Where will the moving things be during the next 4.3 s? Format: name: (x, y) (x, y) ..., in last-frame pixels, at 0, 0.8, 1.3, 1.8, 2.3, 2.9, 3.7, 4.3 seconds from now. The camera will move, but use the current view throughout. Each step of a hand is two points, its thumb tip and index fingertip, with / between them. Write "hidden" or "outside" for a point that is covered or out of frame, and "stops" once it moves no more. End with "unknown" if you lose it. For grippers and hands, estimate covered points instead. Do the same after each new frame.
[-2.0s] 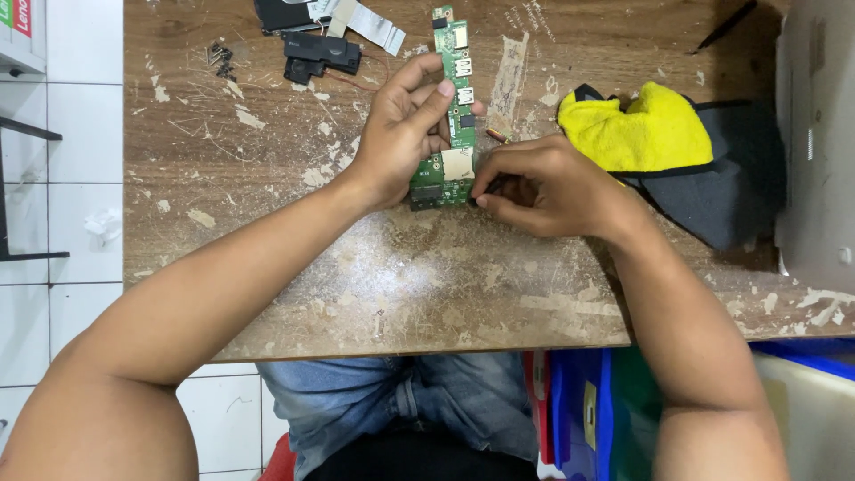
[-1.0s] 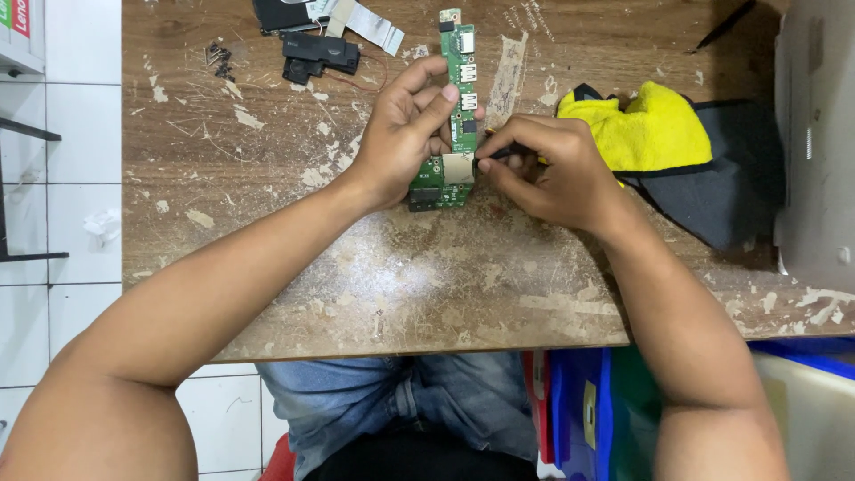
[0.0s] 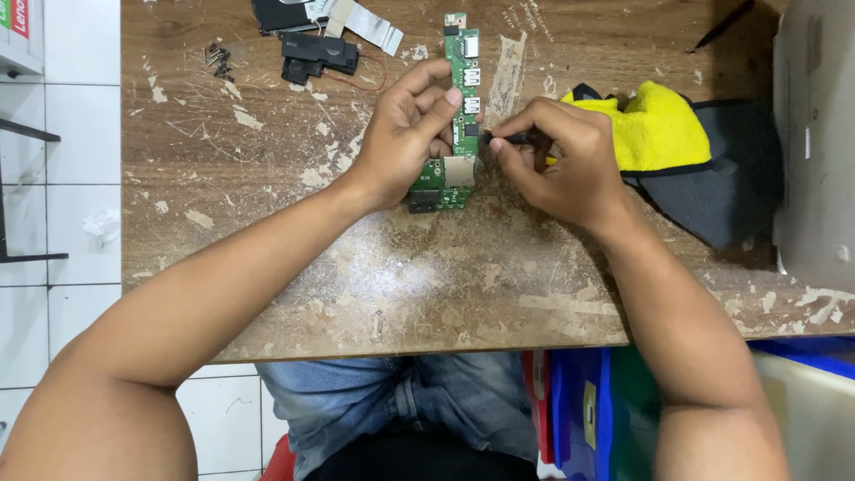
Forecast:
small black brush-like tool: (514, 138) (514, 143) (511, 142) (511, 147) (511, 150) (510, 149) (509, 162) (507, 157)
right hand: (491, 141)/(497, 142) (485, 152)/(493, 149) (481, 153)/(489, 147) (478, 157)/(485, 159) (478, 163)/(482, 163) (486, 170)/(485, 159) (482, 176)/(481, 170) (477, 170)/(474, 167)

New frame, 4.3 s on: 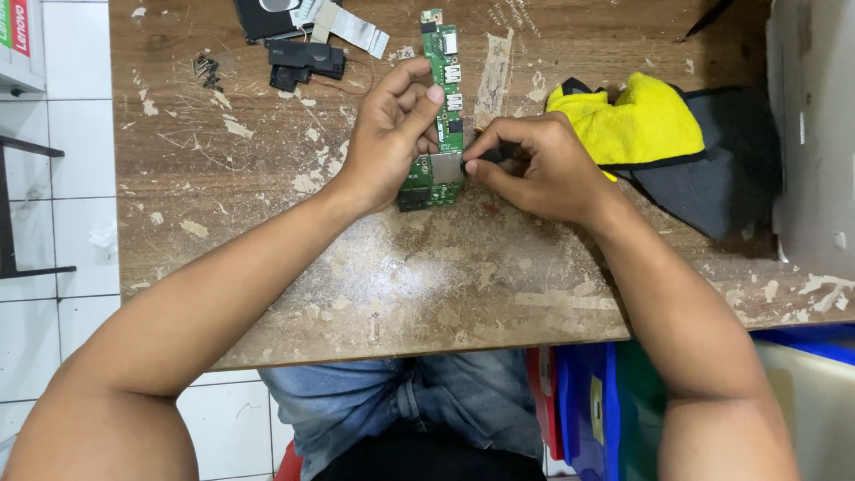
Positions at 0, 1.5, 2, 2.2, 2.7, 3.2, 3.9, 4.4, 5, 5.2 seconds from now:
small black brush-like tool: (494, 155) (496, 146) (495, 167) (495, 175) (502, 154) (496, 152) (497, 144) (509, 136) (505, 141) (500, 146)
right hand: (465, 169)/(462, 166) (463, 160)/(465, 153) (468, 189)/(466, 187) (473, 196)/(470, 194) (478, 171)/(478, 169) (467, 168)/(471, 167) (468, 156)/(471, 152) (479, 142)/(490, 139) (476, 145)/(485, 144) (471, 152)/(478, 150)

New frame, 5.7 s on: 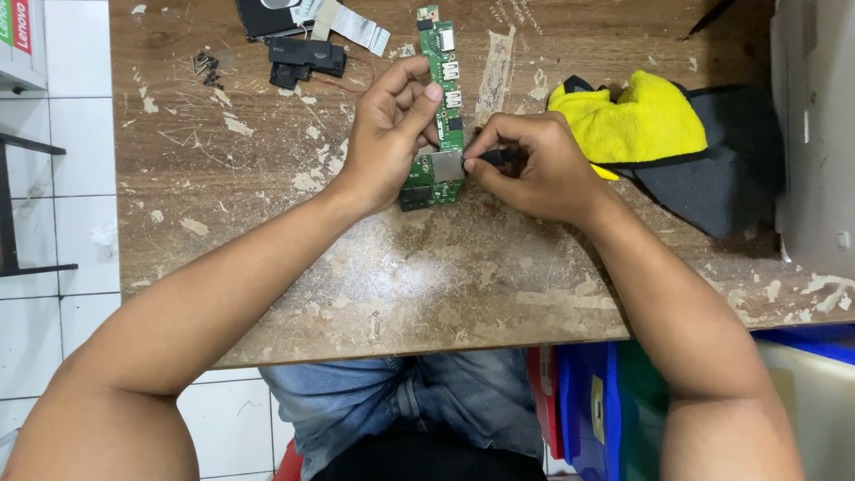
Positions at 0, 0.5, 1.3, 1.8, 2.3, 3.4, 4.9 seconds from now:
green circuit board: (448, 126) (448, 126) (449, 128) (448, 127) (450, 130) (448, 124) (455, 155)
left hand: (439, 93)/(440, 68) (439, 93)/(440, 65) (441, 94)/(442, 64) (441, 94)/(442, 66) (442, 94)/(445, 67) (441, 90)/(441, 60) (454, 118)/(446, 117)
right hand: (465, 166)/(466, 165) (462, 158)/(470, 157) (463, 160)/(472, 158) (467, 171)/(467, 170) (472, 165)/(475, 162) (469, 149)/(478, 145) (470, 154)/(461, 144)

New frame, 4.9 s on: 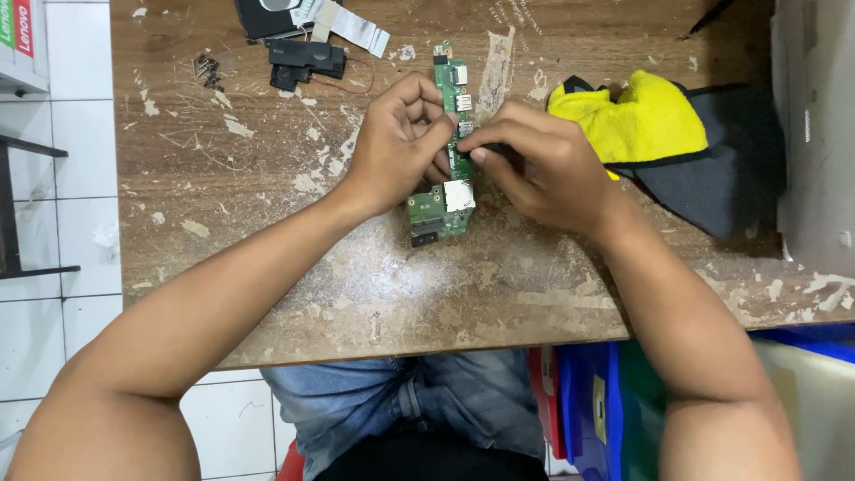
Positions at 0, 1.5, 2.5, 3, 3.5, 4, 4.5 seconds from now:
green circuit board: (456, 156) (467, 177) (472, 171) (459, 187) (456, 191) (454, 204) (453, 199)
small black brush-like tool: (492, 150) (499, 139) (499, 129) (505, 135) (502, 140) (528, 124) (518, 121)
left hand: (454, 120)/(446, 119) (466, 174)/(469, 146) (466, 179)/(479, 140) (483, 160)/(473, 151) (479, 158)/(472, 156) (484, 177)/(471, 173) (483, 171)/(469, 169)
right hand: (470, 155)/(462, 146) (487, 141)/(478, 136) (489, 128)/(482, 121) (489, 135)/(484, 133) (490, 139)/(488, 141) (509, 119)/(506, 118) (503, 120)/(503, 123)

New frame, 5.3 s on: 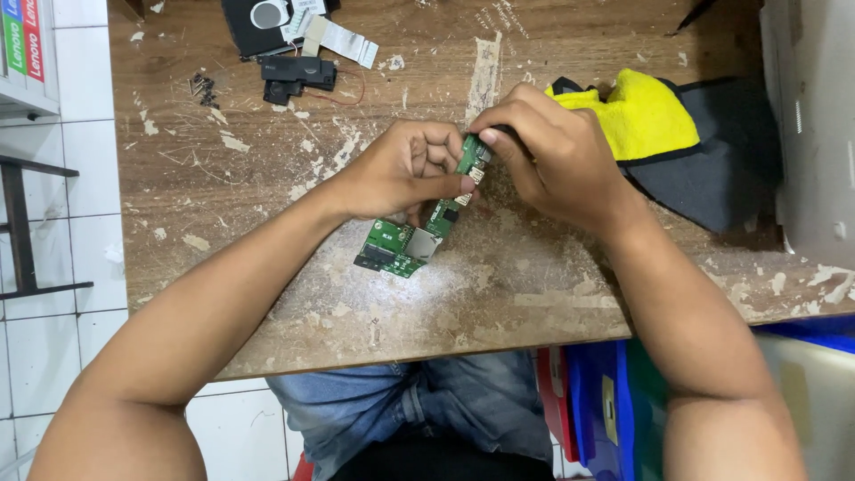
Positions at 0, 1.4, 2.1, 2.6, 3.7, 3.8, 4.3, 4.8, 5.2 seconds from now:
green circuit board: (444, 212) (454, 201) (444, 215) (440, 220) (435, 213) (439, 214) (427, 225) (409, 224) (403, 215)
small black brush-like tool: (500, 131) (529, 99) (520, 127) (515, 136) (492, 161) (492, 161) hidden hidden hidden
yellow and maroon toothbrush: hidden (551, 83) (551, 83) (551, 83) (549, 131) (551, 134) (533, 21) (534, 57) (538, 48)
left hand: (473, 186)/(456, 186) (476, 180)/(487, 147) (469, 186)/(482, 149) (471, 188)/(489, 168) (454, 149)/(476, 176) (460, 151)/(480, 179) (463, 166)/(487, 166) (467, 171)/(464, 194) (463, 159)/(468, 190)
right hand: (483, 131)/(481, 129) (509, 97)/(505, 98) (501, 116)/(496, 123) (489, 131)/(486, 141) (543, 166)/(537, 144) (541, 174)/(545, 158) (550, 70)/(554, 68) (480, 156)/(485, 104) (472, 146)/(468, 125)

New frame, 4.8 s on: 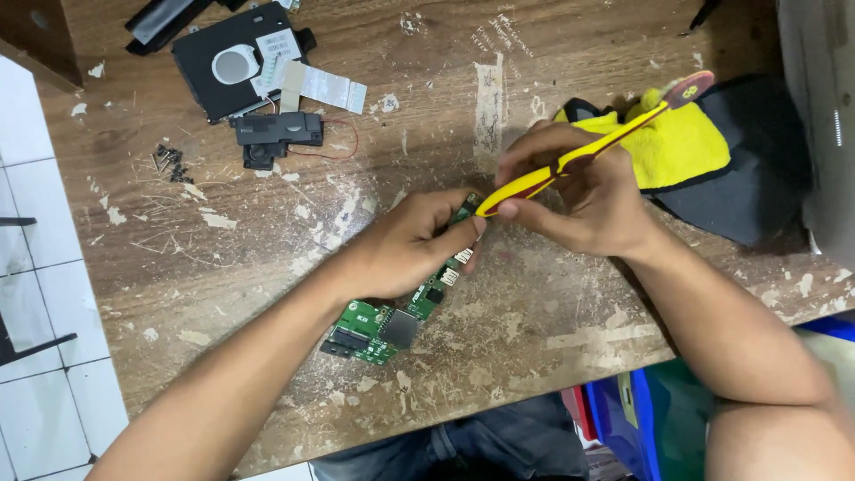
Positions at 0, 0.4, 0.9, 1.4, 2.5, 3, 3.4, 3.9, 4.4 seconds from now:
yellow and maroon toothbrush: (588, 151) (593, 144) (600, 144) (595, 144) (601, 134) (612, 137) (615, 140) stops
left hand: (485, 226)/(483, 248) (486, 225)/(493, 254) (485, 223)/(495, 253) (486, 226)/(491, 257) (483, 228)/(508, 243) (483, 223)/(508, 242) (483, 226)/(511, 240) (485, 223)/(513, 240) (480, 223)/(506, 242)
right hand: (501, 213)/(502, 158) (491, 204)/(484, 182) (491, 199)/(489, 179) stops

